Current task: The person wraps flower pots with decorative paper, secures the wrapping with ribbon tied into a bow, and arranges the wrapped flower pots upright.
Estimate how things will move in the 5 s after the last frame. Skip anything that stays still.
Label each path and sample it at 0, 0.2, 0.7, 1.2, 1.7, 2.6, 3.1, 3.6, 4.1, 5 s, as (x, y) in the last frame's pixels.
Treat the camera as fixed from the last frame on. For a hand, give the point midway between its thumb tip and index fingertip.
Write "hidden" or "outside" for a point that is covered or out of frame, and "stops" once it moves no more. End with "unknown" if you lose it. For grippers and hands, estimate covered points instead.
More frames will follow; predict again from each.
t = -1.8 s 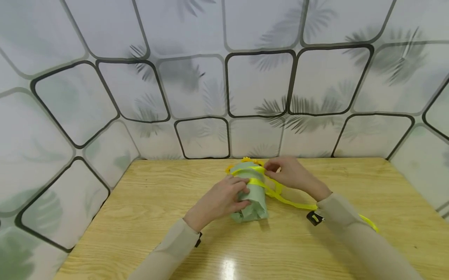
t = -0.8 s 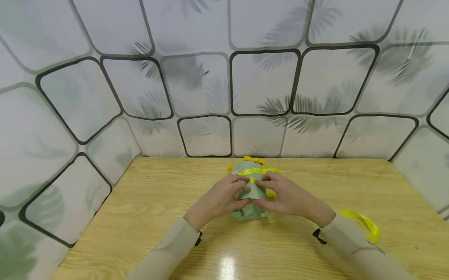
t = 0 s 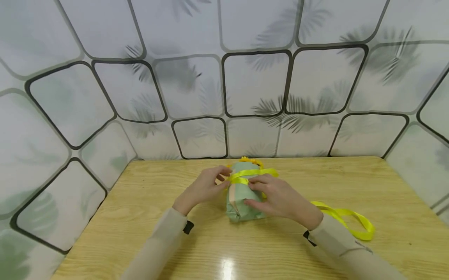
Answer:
left hand: (231, 177) (227, 180) (183, 186) (171, 190) (177, 187) (234, 177) (229, 173) (232, 176) (232, 181) (245, 183)
right hand: (247, 194) (246, 195) (247, 195) (248, 196) (242, 195) (246, 186) (247, 184) (249, 185) (249, 185) (246, 176)

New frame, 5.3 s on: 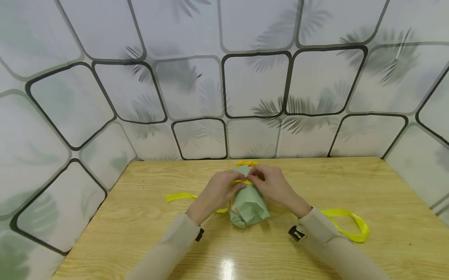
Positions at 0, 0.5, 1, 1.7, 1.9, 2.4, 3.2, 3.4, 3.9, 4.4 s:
yellow satin ribbon: (244, 182) (248, 180) (245, 181) (247, 181) (250, 182) (252, 185) (255, 185) stops
right hand: (248, 178) (252, 184) (251, 181) (253, 182) (257, 184) (261, 186) (269, 197) (273, 194) (281, 184) (284, 175)

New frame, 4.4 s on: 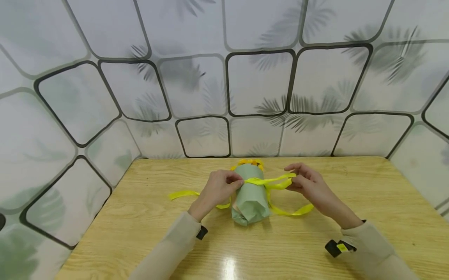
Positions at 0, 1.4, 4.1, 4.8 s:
left hand: (243, 182) (242, 182) (234, 190) (232, 189)
right hand: (287, 174) (301, 197) unknown

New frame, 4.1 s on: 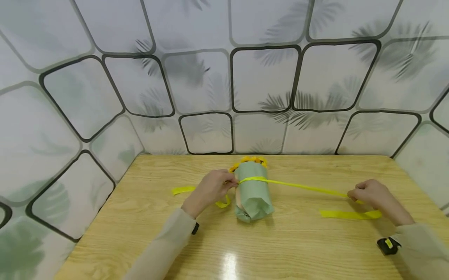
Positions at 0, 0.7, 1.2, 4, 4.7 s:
left hand: (237, 187) (235, 186) (221, 187) (233, 173) (234, 172)

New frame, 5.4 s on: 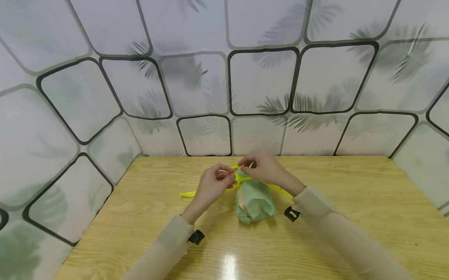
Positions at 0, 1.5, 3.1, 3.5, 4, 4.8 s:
right hand: (241, 168) (240, 179) (244, 171) stops

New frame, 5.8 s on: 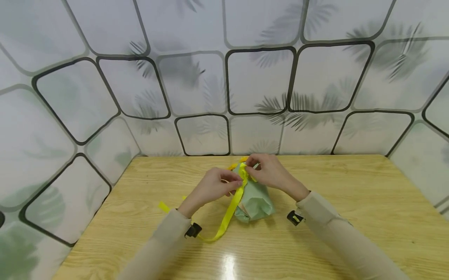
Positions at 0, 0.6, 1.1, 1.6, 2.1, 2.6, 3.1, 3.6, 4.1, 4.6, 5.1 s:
left hand: (241, 184) (244, 177) (245, 174) (238, 171) (234, 171) (232, 172) (231, 173) (227, 179) (232, 188) (240, 185) (233, 186)
right hand: (245, 168) (244, 169) (244, 173) (243, 173) (249, 172) (249, 170) (258, 170) (270, 172) (264, 180) (242, 212) (263, 196)

